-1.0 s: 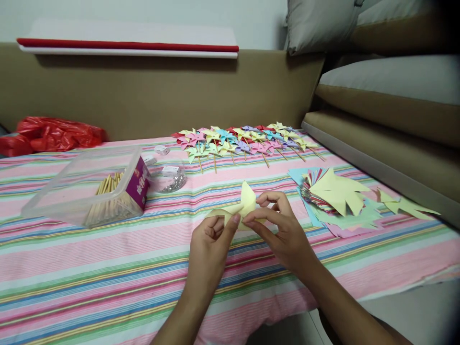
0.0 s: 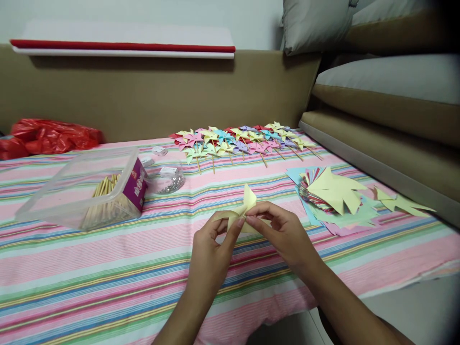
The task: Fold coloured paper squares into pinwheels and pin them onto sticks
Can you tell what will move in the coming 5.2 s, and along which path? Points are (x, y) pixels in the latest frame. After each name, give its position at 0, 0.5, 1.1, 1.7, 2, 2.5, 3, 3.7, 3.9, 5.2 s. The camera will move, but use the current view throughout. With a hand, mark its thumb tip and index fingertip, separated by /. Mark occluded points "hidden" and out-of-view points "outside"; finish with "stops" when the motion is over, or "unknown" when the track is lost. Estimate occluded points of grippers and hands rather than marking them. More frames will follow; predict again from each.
yellow paper pinwheel: (243, 212) (246, 213) (246, 216) (246, 217) (239, 206) (234, 178) (243, 175) (259, 162) (276, 173) (279, 211)
wooden stick: hidden hidden hidden hidden hidden hidden hidden (196, 174) (221, 184) (241, 215)
left hand: (243, 220)/(243, 224) (243, 221)/(244, 221) (239, 223)/(244, 218) (235, 224)/(242, 221) (228, 214)/(223, 203) (55, 147)/(69, 157) (126, 179)/(121, 178) (201, 185)/(200, 206) (223, 192)/(221, 209) (244, 216)/(229, 234)
right hand: (247, 219)/(248, 217) (246, 219)/(244, 209) (246, 217)/(243, 215) (244, 219)/(242, 219) (245, 206)/(245, 204) (232, 182)/(233, 171) (241, 174)/(239, 170) (258, 163)/(254, 167) (272, 166)/(265, 171) (282, 203)/(276, 205)

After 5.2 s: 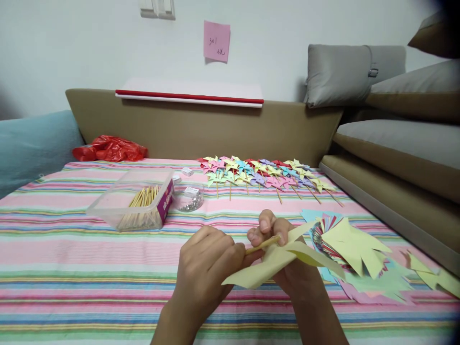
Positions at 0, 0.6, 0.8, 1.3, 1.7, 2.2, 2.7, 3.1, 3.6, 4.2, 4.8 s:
yellow paper pinwheel: (284, 255) (279, 257) (278, 255) (274, 252) (274, 252) (273, 250) (268, 248) (265, 247) (266, 241) (263, 209) (225, 186)
wooden stick: (253, 249) (251, 249) (250, 249) (245, 248) (243, 248) (241, 247) (238, 246) (234, 246) (234, 247) (232, 235) (231, 215)
left hand: (256, 251)/(241, 263) (256, 252)/(235, 266) (253, 249)/(234, 264) (250, 250)/(241, 262) (250, 249)/(236, 267) (249, 250)/(240, 263) (246, 251)/(236, 265) (242, 246)/(237, 264) (237, 247)/(239, 261) (239, 237)/(243, 234) (231, 215)/(233, 221)
right hand: (286, 249)/(282, 248) (287, 243)/(281, 249) (283, 243)/(277, 249) (280, 244)/(274, 244) (274, 247)/(273, 245) (271, 238)/(272, 244) (264, 238)/(267, 242) (265, 240)/(266, 240) (264, 235)/(265, 236) (262, 209)/(262, 204) (255, 208)/(242, 216)

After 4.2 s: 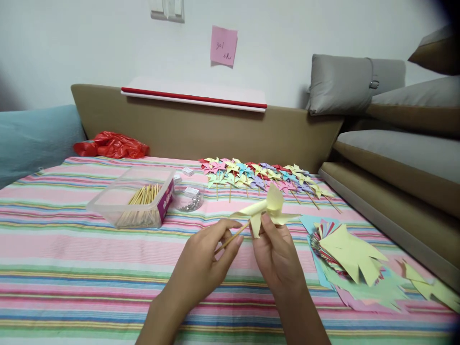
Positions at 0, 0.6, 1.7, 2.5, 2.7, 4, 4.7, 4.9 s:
yellow paper pinwheel: (264, 212) (226, 187) (220, 178) (208, 180) stops
wooden stick: (235, 236) (231, 217) (223, 190) (209, 188) stops
yellow paper square with slits: (351, 252) (351, 252) (351, 252) (351, 252) (351, 252) (345, 243) (344, 240) (424, 247)
left hand: (240, 239)/(244, 236) (232, 217)/(233, 223) (214, 237)/(216, 250) (212, 233)/(216, 244) (214, 233)/(218, 245) (244, 245)/(237, 256) (378, 299)/(363, 267) (385, 300)/(366, 266)
right hand: (264, 212)/(263, 207) (255, 211)/(242, 218) (226, 197)/(230, 196) (208, 202)/(213, 198) (205, 206)/(209, 202) (340, 255)/(333, 249) (379, 243)/(367, 239) outside

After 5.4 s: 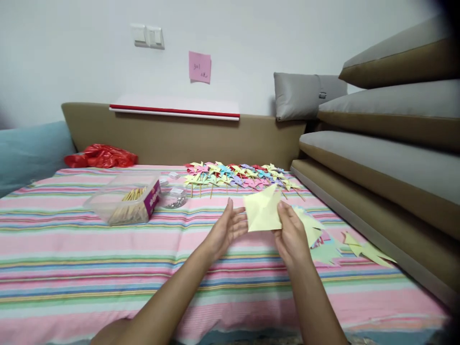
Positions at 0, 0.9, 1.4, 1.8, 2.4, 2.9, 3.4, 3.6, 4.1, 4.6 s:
yellow paper square with slits: (264, 209) (179, 205) (190, 206) (189, 206) (192, 217) (191, 207) (182, 206) (178, 205) (187, 206) (189, 207)
left hand: (238, 205)/(252, 210) (186, 208)/(188, 201) (198, 215)/(199, 211) (196, 214)/(197, 214) (199, 226)/(203, 219) (200, 217)/(201, 217) (188, 210)/(191, 214) (185, 209)/(188, 213) (194, 213)/(193, 220) (196, 214)/(194, 221)
right hand: (280, 203)/(275, 203) (195, 226)/(194, 221) (202, 217)/(203, 219) (203, 214)/(210, 215) (200, 221)/(199, 219) (200, 212)/(201, 206) (208, 214)/(218, 204) (197, 226)/(197, 216) (199, 218)/(202, 220) (198, 217)/(204, 222)

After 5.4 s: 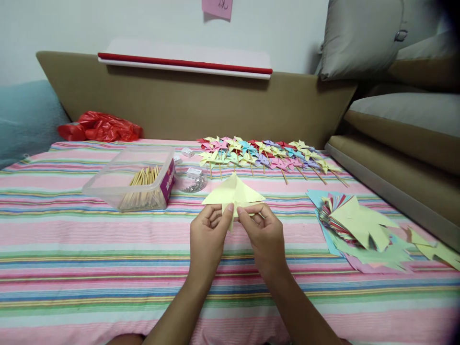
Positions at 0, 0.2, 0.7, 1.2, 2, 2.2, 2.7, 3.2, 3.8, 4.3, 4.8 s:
yellow paper square with slits: (234, 197) (235, 198) (233, 197) (246, 209) (252, 200) (245, 202) (232, 201) (223, 199) (231, 200) stops
left hand: (235, 206)/(232, 213) (236, 206)/(232, 214) (236, 206)/(232, 209) (244, 218)/(239, 224) (251, 217)/(245, 207) (243, 209)/(242, 214) (229, 202)/(228, 205) (222, 200)/(223, 205) (231, 204)/(230, 213) (234, 206)/(232, 217) (235, 208)/(233, 219)
right hand: (238, 208)/(245, 214) (238, 208)/(246, 214) (242, 206)/(254, 209) (252, 215)/(243, 209) (251, 201)/(247, 196) (244, 204)/(240, 198) (241, 207)/(237, 197) (235, 223)/(230, 220) (238, 210)/(242, 213) (237, 209)/(243, 214) (235, 210)/(245, 216)

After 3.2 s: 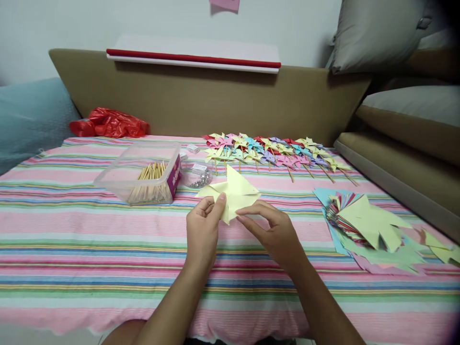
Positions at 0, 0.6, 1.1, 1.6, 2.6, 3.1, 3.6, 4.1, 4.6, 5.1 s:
yellow paper square with slits: (229, 194) (238, 195) (240, 196) (241, 196) (241, 198) (248, 205) (248, 214) (249, 203) (247, 201) (218, 192)
left hand: (229, 194)/(229, 200) (237, 198)/(236, 208) (240, 201)/(237, 211) (241, 203)/(239, 214) (241, 203)/(239, 213) (241, 204)/(238, 213) (244, 214)/(240, 222) (241, 207)/(230, 191) (248, 203)/(244, 206) (219, 190)/(217, 192)
right hand: (241, 218)/(236, 215) (244, 205)/(248, 208) (243, 204)/(249, 209) (241, 205)/(250, 211) (240, 205)/(251, 212) (275, 193)/(258, 199) (243, 216)/(241, 214) (250, 204)/(246, 202) (248, 201)/(243, 200) (239, 216)/(242, 194)

